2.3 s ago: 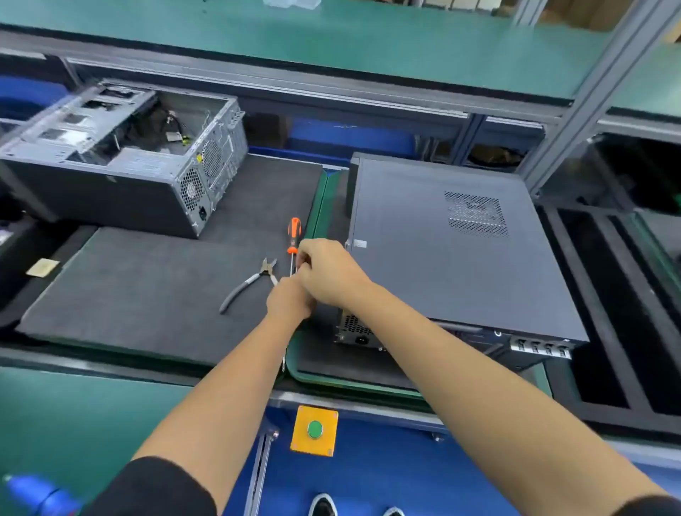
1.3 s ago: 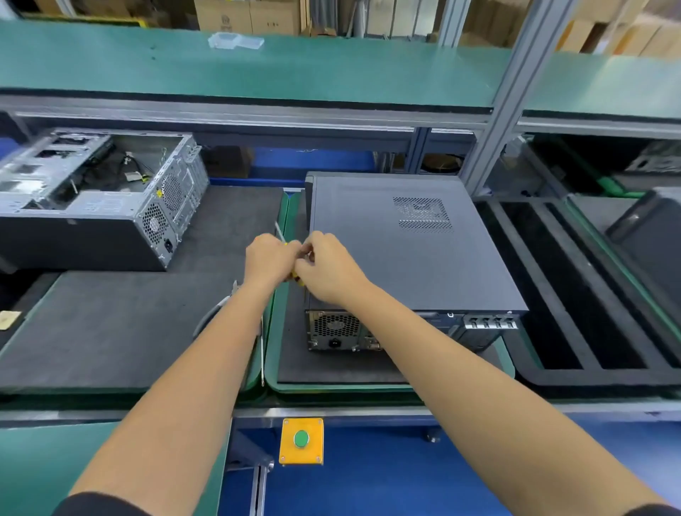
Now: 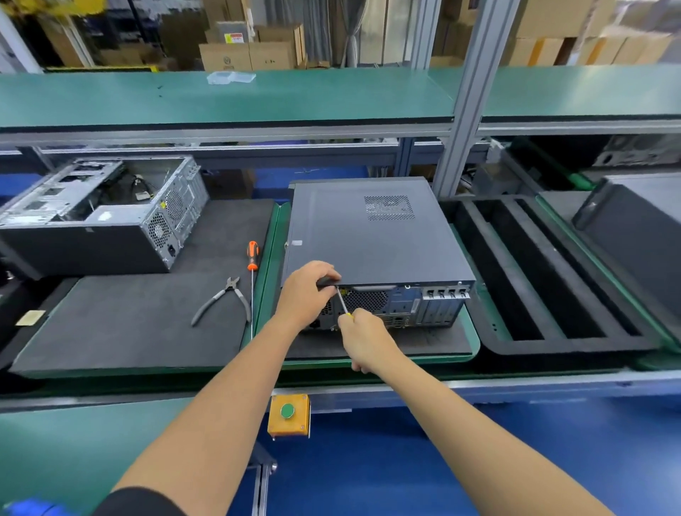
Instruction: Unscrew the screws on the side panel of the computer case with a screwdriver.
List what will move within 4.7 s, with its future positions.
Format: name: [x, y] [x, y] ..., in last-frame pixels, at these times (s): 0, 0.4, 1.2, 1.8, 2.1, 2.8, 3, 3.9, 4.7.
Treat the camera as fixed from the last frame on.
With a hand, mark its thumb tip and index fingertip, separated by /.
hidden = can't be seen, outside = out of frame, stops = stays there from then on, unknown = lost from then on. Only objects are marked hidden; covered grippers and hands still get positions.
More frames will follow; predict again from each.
yellow and black screwdriver: [348, 315] [346, 317] [346, 320] [344, 327] [343, 321] [342, 323] [338, 318] [345, 321] [343, 330]
left hand: [333, 286]/[339, 276] [330, 287]/[337, 275] [332, 286]/[336, 274] [333, 284]/[338, 276] [337, 285]/[340, 280] [336, 284]/[341, 279] [335, 284]/[340, 279] [321, 277]/[323, 288] [340, 287]/[342, 294]
right hand: [346, 315]/[344, 329] [344, 315]/[342, 327] [345, 319]/[342, 328] [341, 316]/[329, 332] [340, 313]/[336, 330] [344, 316]/[335, 322] [326, 313]/[332, 322] [337, 317]/[333, 327] [344, 321]/[326, 338]

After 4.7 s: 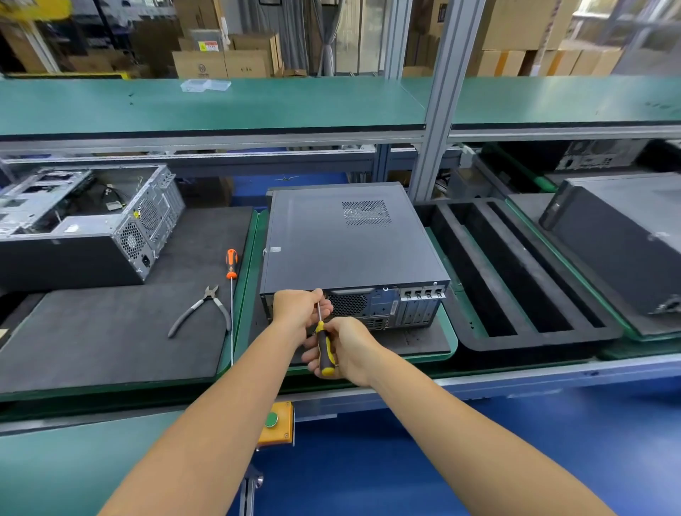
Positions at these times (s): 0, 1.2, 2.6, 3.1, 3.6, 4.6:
right hand: [323, 325]/[306, 343] [301, 344]/[312, 342] [309, 350]/[303, 352] [300, 350]/[310, 351] [305, 350]/[313, 346] [304, 340]/[308, 349]

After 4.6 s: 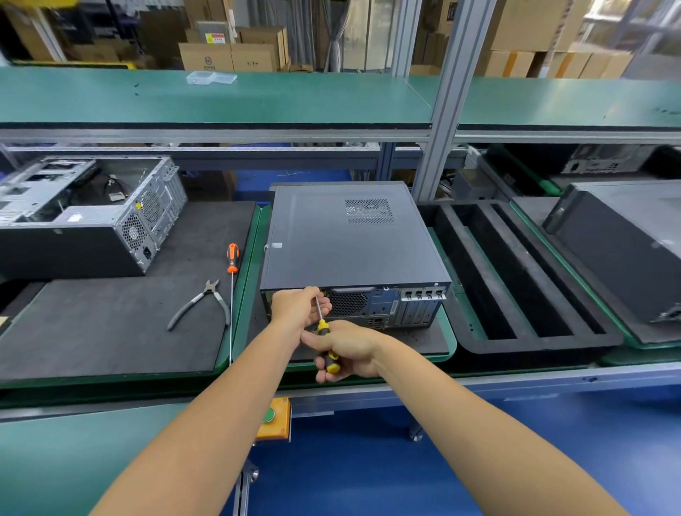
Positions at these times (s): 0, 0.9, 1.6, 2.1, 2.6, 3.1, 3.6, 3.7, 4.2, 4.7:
yellow and black screwdriver: [323, 331] [318, 334] [318, 331] [317, 333] [319, 330] [317, 334] [322, 337] [325, 329] [379, 264] [429, 213]
left hand: [316, 291]/[322, 296] [317, 290]/[321, 297] [317, 290]/[321, 298] [319, 289]/[321, 298] [320, 290]/[321, 299] [318, 290]/[322, 298] [319, 292]/[323, 296] [321, 281]/[327, 285] [345, 251]/[350, 246] [414, 225]/[410, 221]
right hand: [303, 338]/[307, 347] [308, 351]/[301, 345] [305, 347]/[304, 350] [307, 351]/[302, 351] [292, 348]/[305, 346] [299, 357]/[306, 351] [299, 363]/[320, 357] [303, 354]/[322, 348] [362, 278]/[374, 284] [409, 221]/[418, 228]

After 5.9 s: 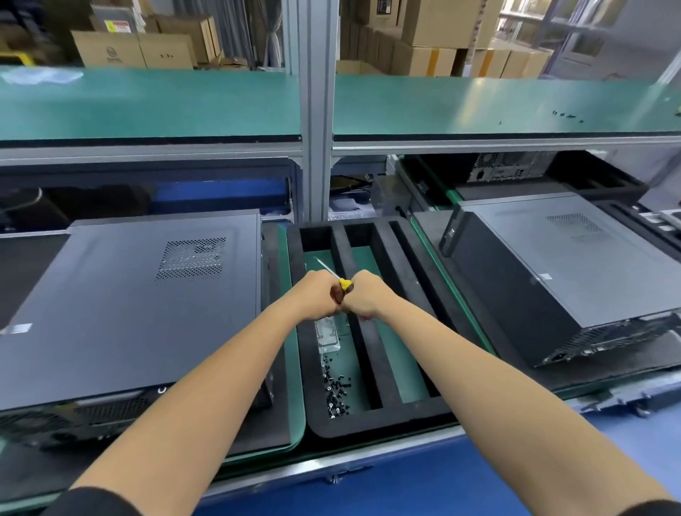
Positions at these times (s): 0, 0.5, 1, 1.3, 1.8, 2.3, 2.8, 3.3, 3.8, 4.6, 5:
yellow and black screwdriver: [345, 284] [268, 287] [208, 367] [224, 420] [238, 440] [239, 440] [246, 431] [232, 461] [230, 454] [220, 467] [231, 453]
left hand: [338, 308]/[337, 305] [254, 307]/[259, 306] [194, 348]/[194, 368] [223, 380]/[222, 404] [236, 401]/[239, 413] [238, 394]/[239, 399] [249, 392]/[246, 405] [243, 390]/[248, 395] [250, 385]/[245, 399] [238, 389]/[246, 401] [242, 375]/[240, 389]
right hand: [351, 300]/[355, 302] [274, 303]/[274, 304] [199, 374]/[207, 382] [215, 415]/[222, 446] [235, 437]/[232, 469] [231, 437]/[230, 459] [242, 442]/[246, 435] [226, 472]/[211, 484] [205, 474]/[224, 472] [220, 476]/[205, 487] [210, 482]/[223, 480]

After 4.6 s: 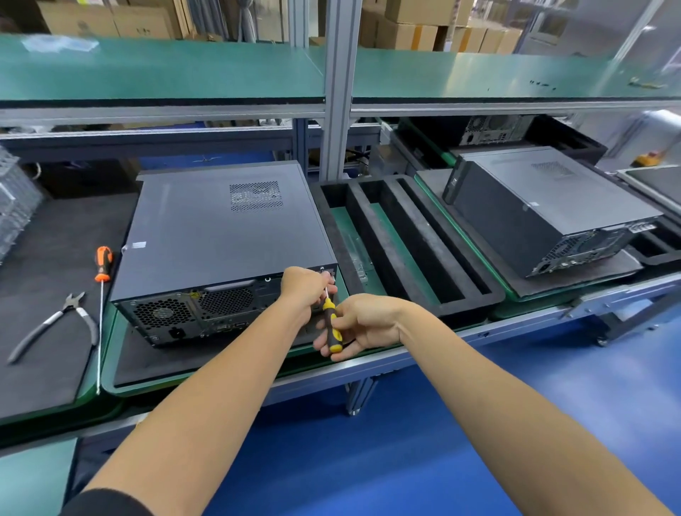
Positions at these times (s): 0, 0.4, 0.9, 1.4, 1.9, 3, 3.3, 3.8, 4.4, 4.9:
yellow and black screwdriver: [330, 315] [332, 310] [338, 310] [340, 306] [334, 308] [338, 306] [343, 299] [336, 306] [349, 305] [378, 238]
left hand: [323, 277]/[331, 284] [325, 267]/[324, 276] [322, 271]/[326, 278] [323, 268]/[327, 275] [320, 268]/[326, 275] [326, 265]/[325, 273] [325, 270]/[330, 277] [322, 268]/[325, 276] [330, 271]/[340, 276] [350, 245]/[357, 253]
right hand: [330, 321]/[321, 327] [321, 328]/[328, 328] [338, 314]/[325, 318] [325, 327]/[338, 320] [326, 325]/[330, 319] [323, 320]/[334, 308] [325, 310]/[336, 311] [323, 316]/[333, 312] [344, 327]/[351, 321] [357, 237]/[363, 251]

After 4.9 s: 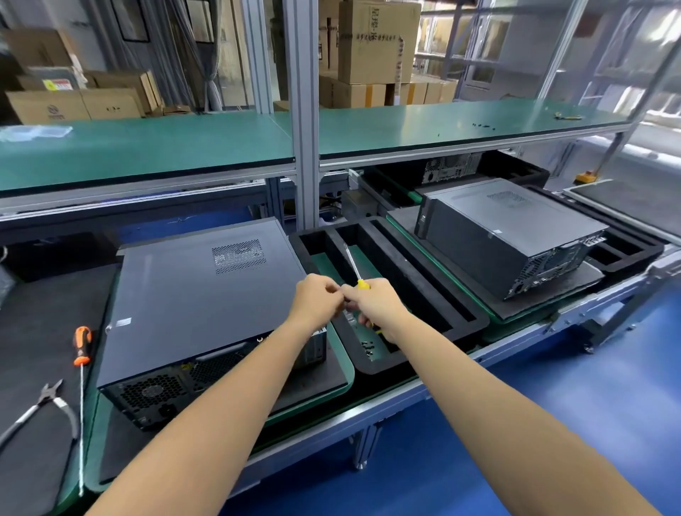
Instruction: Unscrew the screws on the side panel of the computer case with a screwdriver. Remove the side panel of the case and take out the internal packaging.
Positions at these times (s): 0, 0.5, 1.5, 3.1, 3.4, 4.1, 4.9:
yellow and black screwdriver: [363, 285] [372, 270] [327, 241] hidden [125, 400] hidden hidden
left hand: [337, 294]/[344, 302] [359, 286]/[357, 288] [319, 259]/[326, 258] unknown
right hand: [343, 286]/[350, 299] [371, 281]/[375, 281] [330, 248]/[334, 248] [86, 335]/[82, 347] [82, 336]/[79, 348] [232, 332]/[233, 315] [253, 358]/[238, 304]

